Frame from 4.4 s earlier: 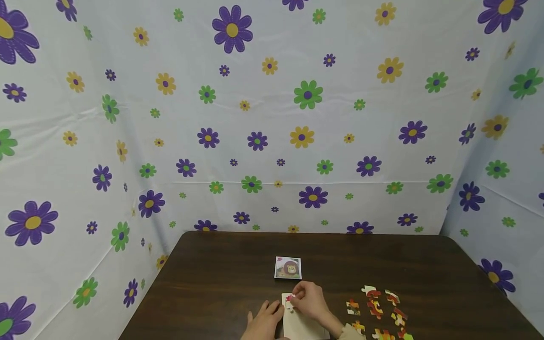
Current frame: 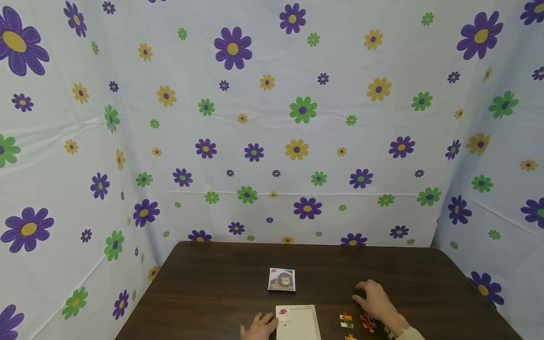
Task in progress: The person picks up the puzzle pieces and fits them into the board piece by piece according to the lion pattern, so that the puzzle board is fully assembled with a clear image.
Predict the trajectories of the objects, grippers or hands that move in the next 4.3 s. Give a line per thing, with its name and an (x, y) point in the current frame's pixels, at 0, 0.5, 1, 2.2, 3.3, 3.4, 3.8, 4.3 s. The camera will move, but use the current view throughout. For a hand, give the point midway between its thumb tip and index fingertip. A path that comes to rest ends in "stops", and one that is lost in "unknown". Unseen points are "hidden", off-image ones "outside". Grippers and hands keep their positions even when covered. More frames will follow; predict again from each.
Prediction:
white puzzle piece with brown mane top: hidden hidden (364, 299) (342, 286) (297, 307) (296, 307) (295, 313) (293, 314)
right hand: (355, 299) (360, 302) (364, 305) (344, 287) (297, 306) (296, 307) (296, 314) (295, 315)

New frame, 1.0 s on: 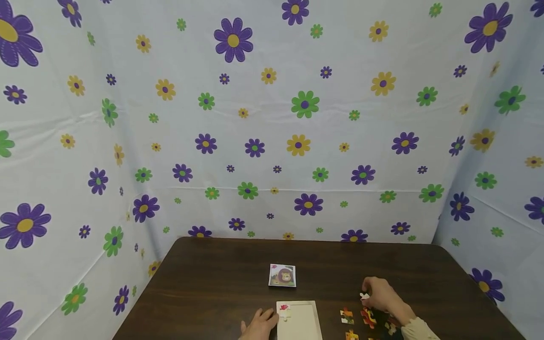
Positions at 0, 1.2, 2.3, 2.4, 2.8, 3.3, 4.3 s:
white puzzle piece with brown mane top: (365, 297) (344, 283) (298, 304) (298, 304) (297, 310) stops
right hand: (365, 302) (345, 283) (298, 303) (297, 304) (297, 310) stops

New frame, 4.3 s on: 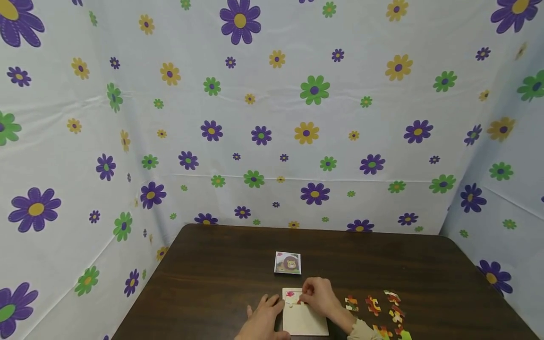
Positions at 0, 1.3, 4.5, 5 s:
puzzle piece with dark green leaf and mane: (393, 297) (393, 297) (389, 296) (383, 285)
right hand: (300, 301) (299, 304) (389, 297) (377, 287)

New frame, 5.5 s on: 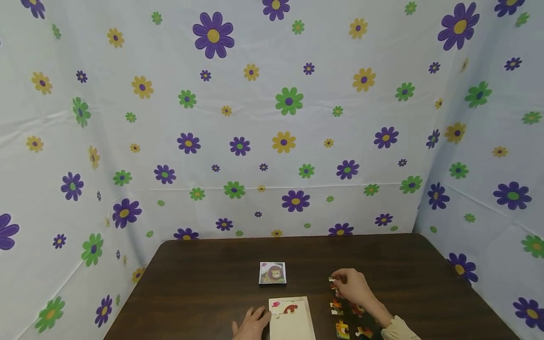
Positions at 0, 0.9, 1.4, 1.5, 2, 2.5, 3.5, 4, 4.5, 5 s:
puzzle piece with dark green leaf and mane: (334, 283) (302, 299) (301, 304) stops
right hand: (333, 284) (302, 300) (300, 305) (299, 306) (301, 305) (294, 308) (291, 309) (290, 311) (309, 298) (332, 301)

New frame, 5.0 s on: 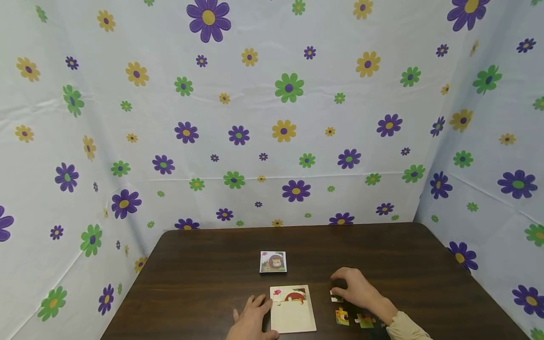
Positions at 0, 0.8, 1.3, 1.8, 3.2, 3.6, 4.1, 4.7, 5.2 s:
orange, green and white puzzle piece: (337, 297) (336, 292) (332, 288) (331, 285) (327, 281) (324, 283) (320, 286) (328, 278) (328, 277)
right hand: (332, 290) (338, 301) (334, 293) (334, 287) (328, 281) (324, 282) (320, 285) (328, 276) (328, 276)

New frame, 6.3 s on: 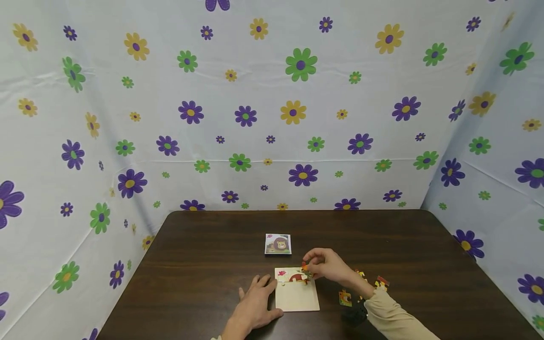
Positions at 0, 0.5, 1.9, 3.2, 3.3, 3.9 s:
orange, green and white puzzle piece: (307, 272) (298, 276) (284, 288) stops
right hand: (305, 268) (295, 276) (286, 294) stops

